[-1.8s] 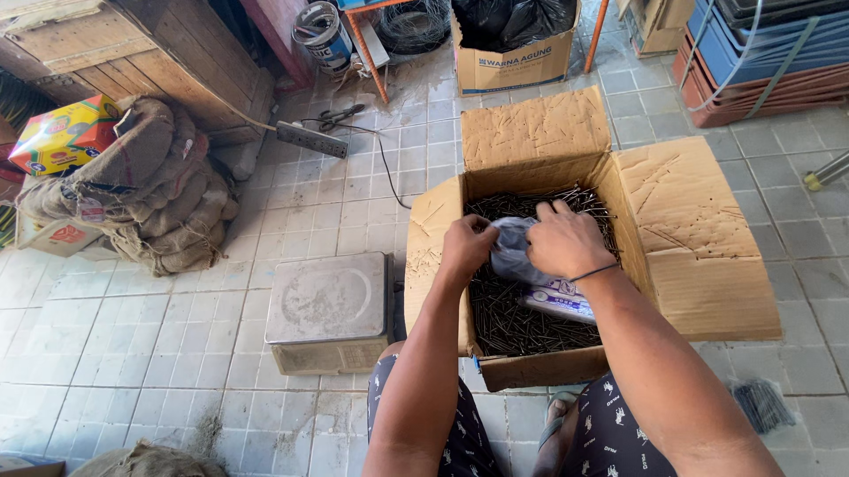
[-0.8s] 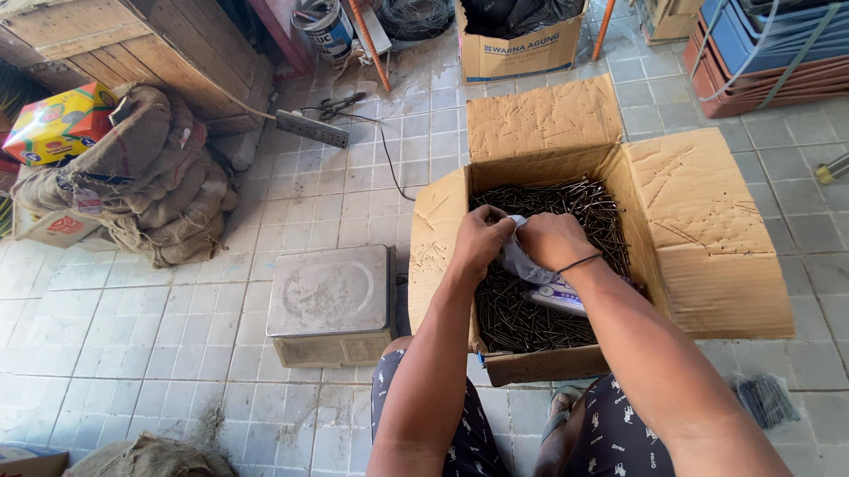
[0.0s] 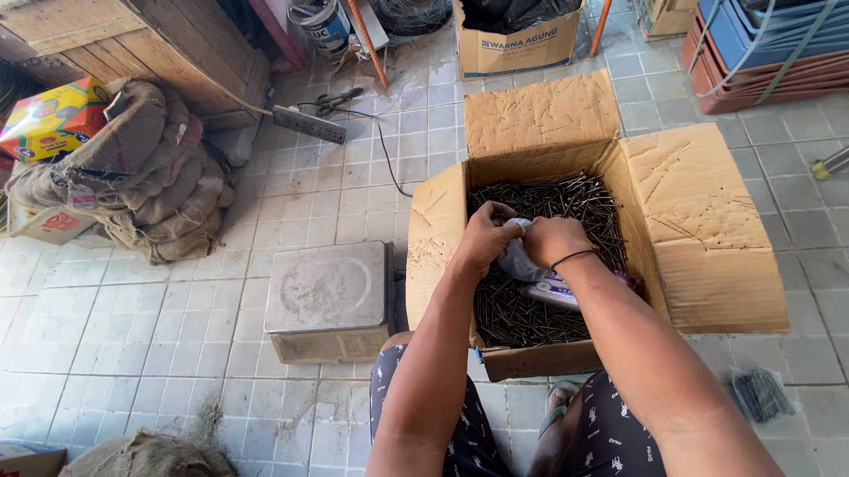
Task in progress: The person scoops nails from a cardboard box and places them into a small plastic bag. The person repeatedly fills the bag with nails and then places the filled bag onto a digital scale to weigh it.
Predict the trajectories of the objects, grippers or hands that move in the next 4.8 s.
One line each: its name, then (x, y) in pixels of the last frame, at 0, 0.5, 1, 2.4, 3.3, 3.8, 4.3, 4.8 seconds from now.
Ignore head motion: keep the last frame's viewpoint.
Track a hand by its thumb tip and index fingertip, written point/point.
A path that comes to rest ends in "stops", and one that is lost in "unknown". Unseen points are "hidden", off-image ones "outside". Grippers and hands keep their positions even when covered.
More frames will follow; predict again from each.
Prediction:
left hand: (522, 231)/(515, 217) (517, 241)/(501, 226) (514, 221)/(510, 218) (501, 224)/(502, 227) (499, 219)/(503, 234) (508, 243)/(501, 235) (502, 242)/(505, 244) (503, 245)/(498, 244)
right hand: (533, 235)/(539, 242) (522, 246)/(529, 254) (551, 229)/(537, 226) (552, 231)/(540, 224) (506, 225)/(518, 223) (526, 235)/(544, 209) (539, 243)/(535, 236) (540, 241)/(538, 237)

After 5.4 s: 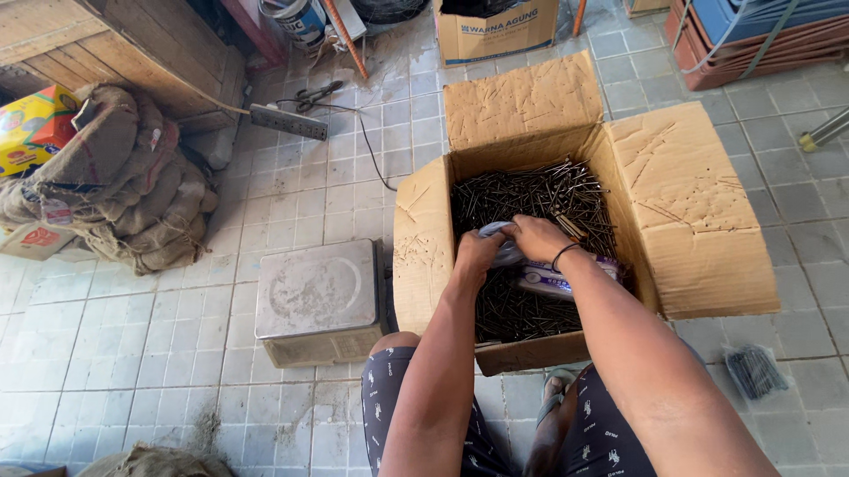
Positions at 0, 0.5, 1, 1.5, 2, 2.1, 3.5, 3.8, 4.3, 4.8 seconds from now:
handful of dark nails: hidden hidden hidden hidden (522, 181) (523, 180) (531, 195) (497, 196) (483, 202) (486, 203)
left hand: (512, 231)/(500, 236) (493, 242)/(468, 226) (484, 243)/(465, 222) (490, 234)/(477, 224) (488, 235)/(478, 226) (489, 236)/(480, 227) (489, 177)/(515, 178) (477, 172)/(498, 170) (456, 179)/(468, 173) (464, 183)/(464, 170)
right hand: (504, 223)/(514, 233) (511, 214)/(524, 225) (499, 202)/(502, 177) (501, 205)/(501, 183) (509, 191)/(503, 179) (509, 190)/(506, 183) (523, 195)/(530, 205) (492, 212)/(496, 215) (485, 214)/(488, 208) (502, 174)/(492, 193)

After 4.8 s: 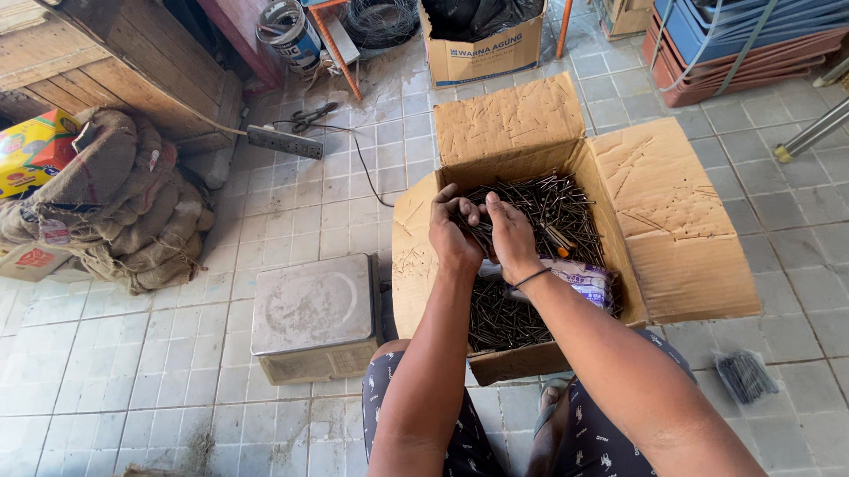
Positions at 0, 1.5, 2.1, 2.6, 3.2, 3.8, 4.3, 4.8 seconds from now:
small clear plastic bag: (490, 269) (490, 269) (490, 269) (490, 269) (495, 259) (495, 264) (488, 250) (498, 250)
handful of dark nails: (476, 220) (469, 217) (485, 206) (482, 204) (497, 216) (497, 236) hidden hidden
left hand: (454, 200)/(454, 188) (435, 198)/(454, 189) (471, 193)/(482, 223) (467, 193)/(486, 203) (482, 239)/(471, 248) (481, 251)/(482, 253) (483, 236)/(476, 230) (491, 241)/(470, 238)
right hand: (491, 191)/(482, 210) (475, 203)/(477, 211) (477, 191)/(481, 197) (474, 205)/(471, 199) (488, 214)/(496, 207) (483, 242)/(481, 236) (501, 243)/(508, 247) (495, 228)/(514, 213)

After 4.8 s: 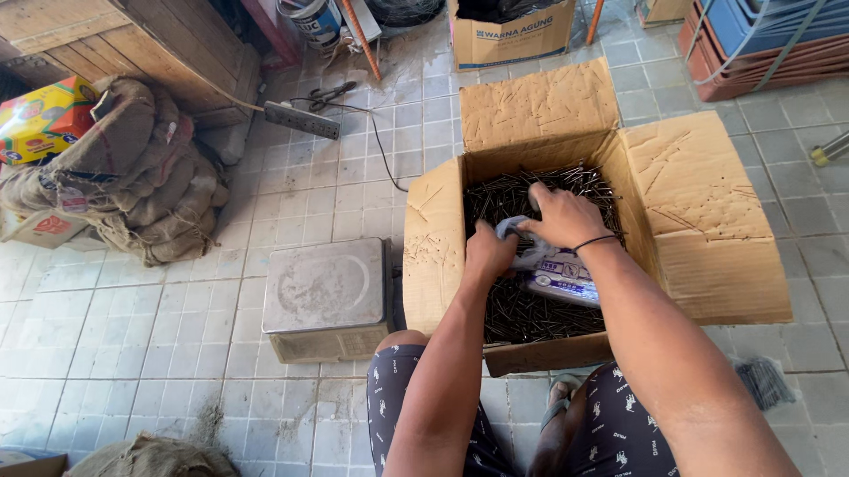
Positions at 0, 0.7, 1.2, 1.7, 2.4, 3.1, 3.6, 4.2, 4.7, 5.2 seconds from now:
handful of dark nails: hidden hidden hidden hidden hidden (525, 198) (553, 179) (541, 223) (537, 219) (518, 225)
left hand: (512, 233)/(490, 229) (506, 232)/(493, 224) (493, 248)/(475, 228) (492, 230)/(476, 217) (476, 203)/(475, 195) (479, 201)/(479, 195) (489, 197)/(486, 190) (516, 187)/(555, 194) (526, 198)/(551, 217) (499, 186)/(524, 219)
right hand: (517, 221)/(538, 206) (531, 225)/(543, 219) (575, 202)/(581, 188) (526, 220)/(523, 189) (526, 211)/(518, 190) (524, 204)/(517, 196) (551, 181)/(553, 175) (536, 225)/(534, 219) (527, 227)/(523, 207) (516, 229)/(502, 193)

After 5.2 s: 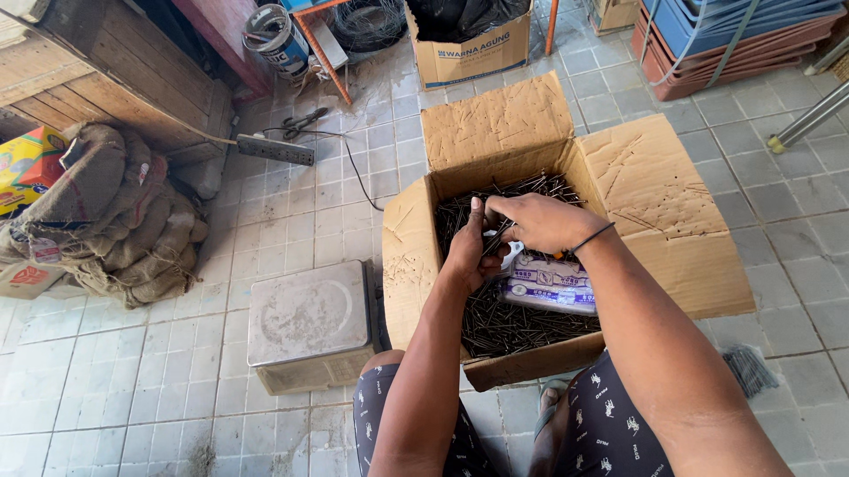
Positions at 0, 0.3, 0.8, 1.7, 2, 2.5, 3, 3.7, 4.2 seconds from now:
small clear plastic bag: (507, 252) (507, 252) (507, 252) (507, 252) (507, 252) (507, 252) (507, 252) (507, 252) (484, 256)
handful of dark nails: (496, 233) (495, 235) (491, 219) (472, 213) (495, 210) (469, 213) (464, 204) (462, 202) (486, 227)
left hand: (474, 197)/(501, 227) (482, 197)/(494, 225) (480, 201)/(492, 219) (458, 201)/(469, 212) (482, 208)/(492, 213) (453, 207)/(469, 228) (453, 199)/(460, 222) (453, 195)/(461, 220) (472, 250)/(457, 252)
right hand: (495, 238)/(478, 204) (490, 243)/(486, 233) (469, 218)/(482, 210) (460, 197)/(475, 205) (486, 177)/(497, 191) (457, 200)/(465, 200) (451, 197)/(451, 196) (447, 203)/(450, 201) (469, 233)/(476, 224)

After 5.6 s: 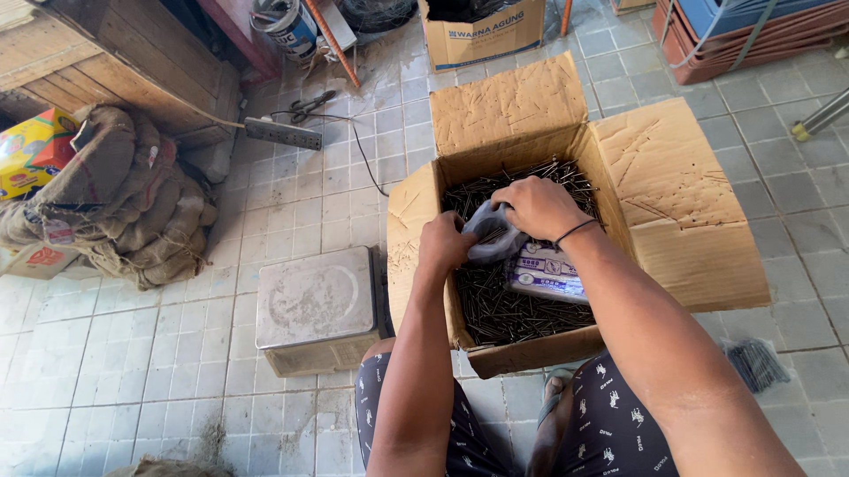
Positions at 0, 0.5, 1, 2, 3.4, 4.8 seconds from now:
small clear plastic bag: (494, 235) (496, 234) (495, 240) (488, 243) (486, 243) (483, 256)
handful of dark nails: hidden hidden hidden hidden (518, 219) (445, 212)
left hand: (469, 235)/(464, 229) (480, 241)/(464, 233) (467, 242)/(458, 232) (470, 240)/(459, 231) (473, 237)/(465, 231) (396, 191)/(420, 192)
right hand: (505, 206)/(491, 197) (537, 243)/(528, 214) (534, 187)/(529, 182) (522, 227)/(524, 221) (523, 224)/(506, 219) (443, 220)/(446, 212)

